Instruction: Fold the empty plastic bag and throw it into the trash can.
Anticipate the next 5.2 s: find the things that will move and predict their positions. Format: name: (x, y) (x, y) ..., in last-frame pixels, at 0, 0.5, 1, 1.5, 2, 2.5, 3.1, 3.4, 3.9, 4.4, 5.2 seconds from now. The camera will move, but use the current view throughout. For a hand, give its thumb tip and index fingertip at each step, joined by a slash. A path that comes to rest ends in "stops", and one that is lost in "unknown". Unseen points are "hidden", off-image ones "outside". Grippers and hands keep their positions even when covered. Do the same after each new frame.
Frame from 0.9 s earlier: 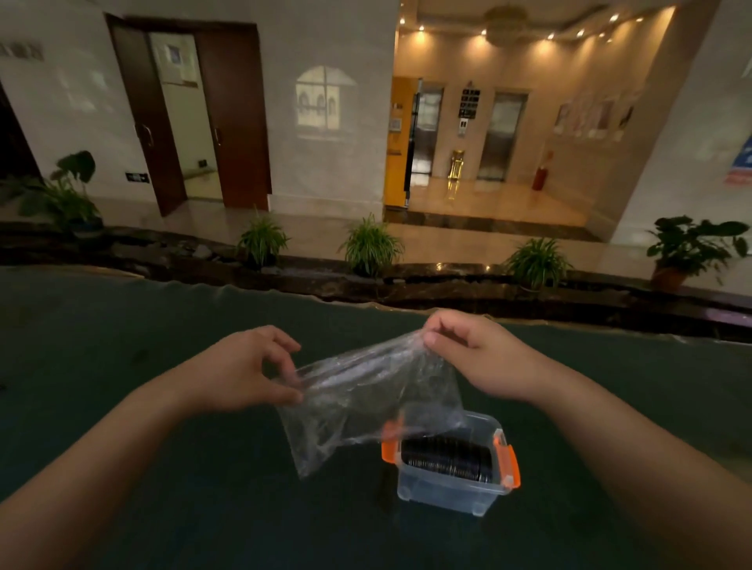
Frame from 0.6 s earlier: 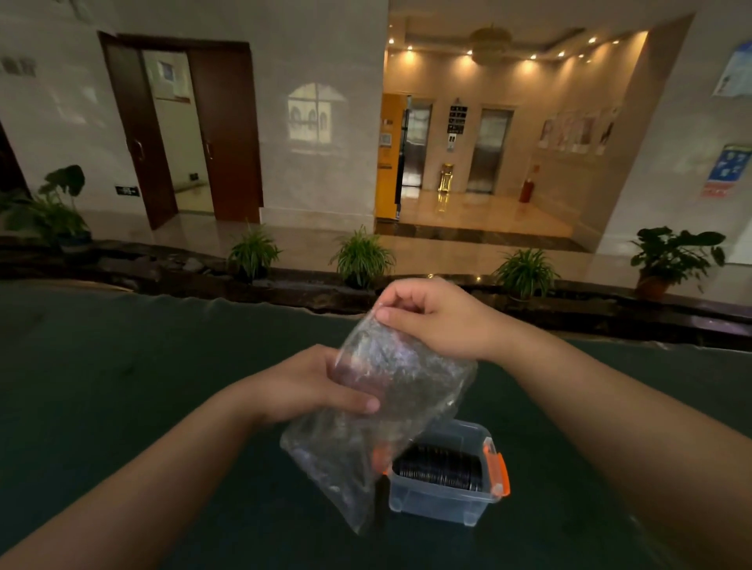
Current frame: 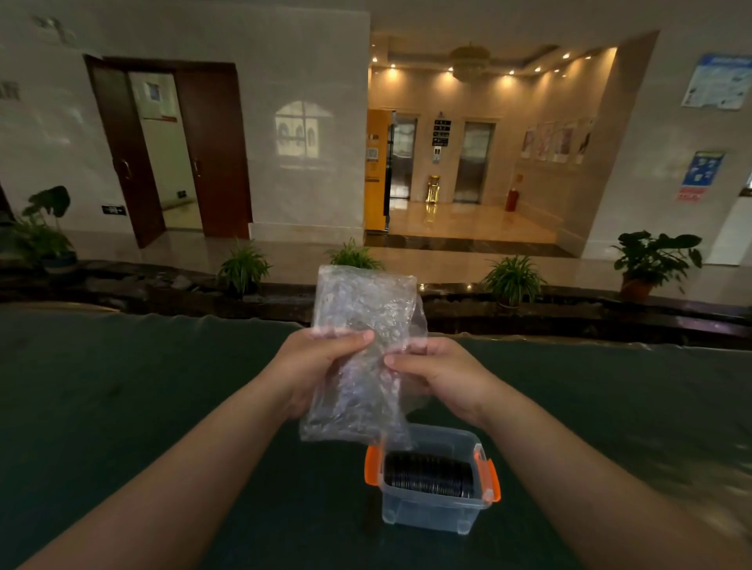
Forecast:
clear plastic bag: (364, 353) (384, 339) (393, 377) (387, 385) (381, 313) (381, 305) (392, 299) (502, 349) outside outside outside
left hand: (375, 344)/(371, 342) (332, 346)/(338, 344) (343, 355)/(340, 338) (395, 378)/(393, 371) (382, 314)/(382, 303) (348, 288)/(360, 286) (378, 305)/(376, 267) (478, 349)/(480, 301) outside outside outside
right hand: (385, 357)/(378, 359) (415, 340)/(402, 329) (415, 338)/(415, 345) (388, 328)/(375, 294) (395, 316)/(380, 315) (406, 301)/(390, 292) (403, 302)/(402, 281) (528, 354)/(516, 342) outside outside outside

